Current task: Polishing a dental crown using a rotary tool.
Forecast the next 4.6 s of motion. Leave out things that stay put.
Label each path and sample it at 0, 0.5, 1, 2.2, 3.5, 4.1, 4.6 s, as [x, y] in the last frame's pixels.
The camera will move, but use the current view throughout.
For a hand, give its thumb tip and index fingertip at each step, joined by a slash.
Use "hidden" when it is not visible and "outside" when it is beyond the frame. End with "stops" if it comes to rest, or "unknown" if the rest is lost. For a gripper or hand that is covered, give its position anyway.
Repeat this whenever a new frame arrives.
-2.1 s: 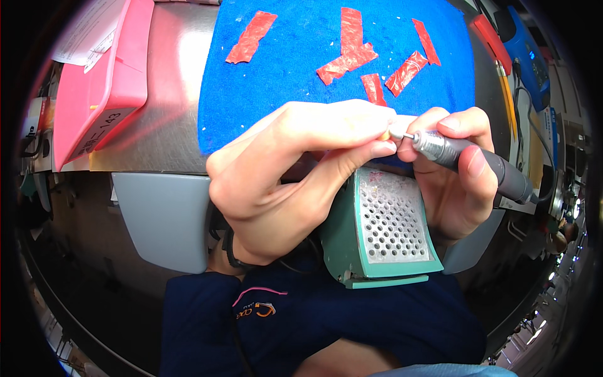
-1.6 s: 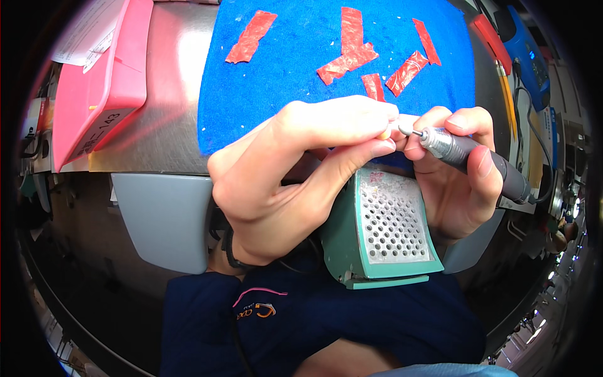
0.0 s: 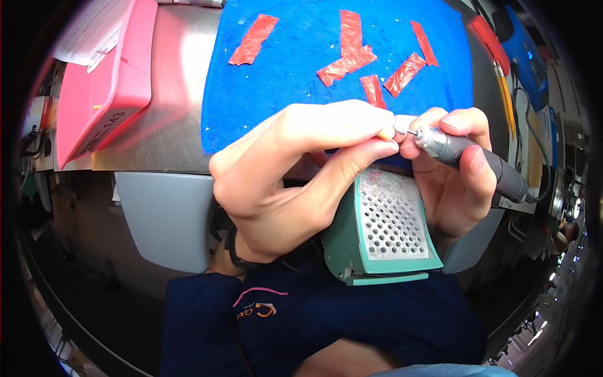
left hand: [364, 145]/[355, 123] [360, 143]/[355, 121] [365, 138]/[354, 110] [370, 144]/[355, 119] [371, 142]/[359, 124] stops

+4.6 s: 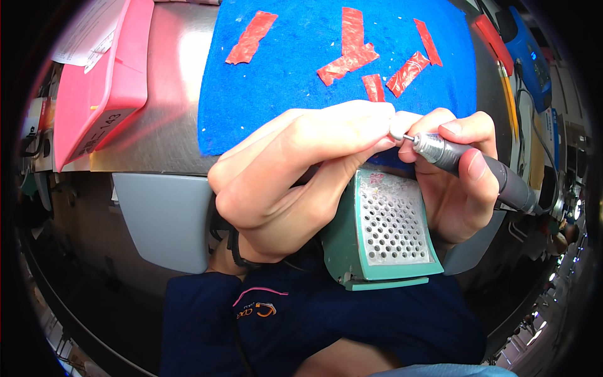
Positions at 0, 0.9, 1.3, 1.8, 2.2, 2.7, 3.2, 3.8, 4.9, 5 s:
left hand: [368, 142]/[361, 124] [370, 141]/[356, 120] [370, 144]/[361, 129] [368, 143]/[355, 128] [366, 140]/[352, 109] [366, 143]/[357, 124] [363, 143]/[358, 129] [368, 141]/[360, 126] [363, 141]/[350, 119] [363, 142]/[348, 119]

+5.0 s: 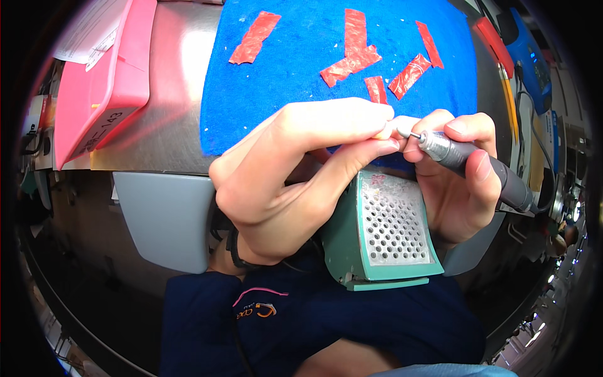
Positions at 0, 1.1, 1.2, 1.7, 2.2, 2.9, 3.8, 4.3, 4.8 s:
left hand: [365, 143]/[351, 119] [369, 147]/[367, 129] [370, 148]/[368, 129] [367, 143]/[360, 123] [367, 141]/[359, 125] unknown

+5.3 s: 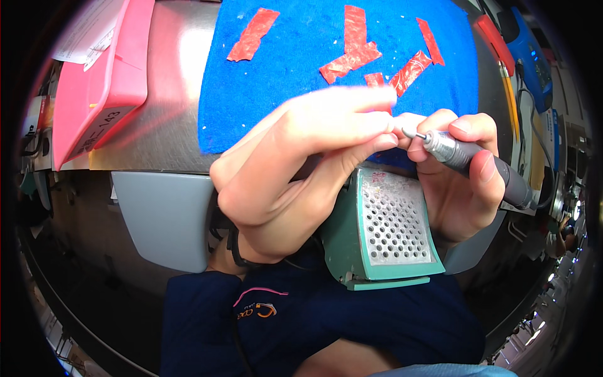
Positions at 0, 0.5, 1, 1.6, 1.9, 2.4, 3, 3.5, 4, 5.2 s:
left hand: [372, 140]/[359, 118] [371, 141]/[364, 118] [371, 141]/[366, 121] [375, 144]/[368, 126] [371, 144]/[368, 129] [371, 145]/[371, 130] [369, 145]/[365, 129] [369, 142]/[361, 124] stops

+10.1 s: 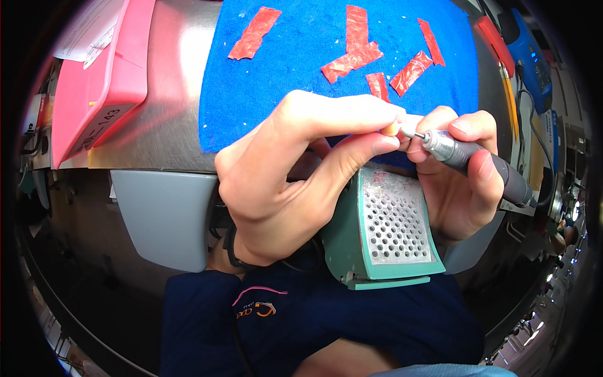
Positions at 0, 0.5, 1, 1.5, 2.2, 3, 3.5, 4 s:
right hand: [494, 164]/[457, 120] [491, 160]/[458, 121] [489, 162]/[455, 123] [487, 161]/[454, 124] [486, 157]/[454, 120] [491, 156]/[457, 116] [484, 160]/[450, 117] [481, 157]/[448, 117]

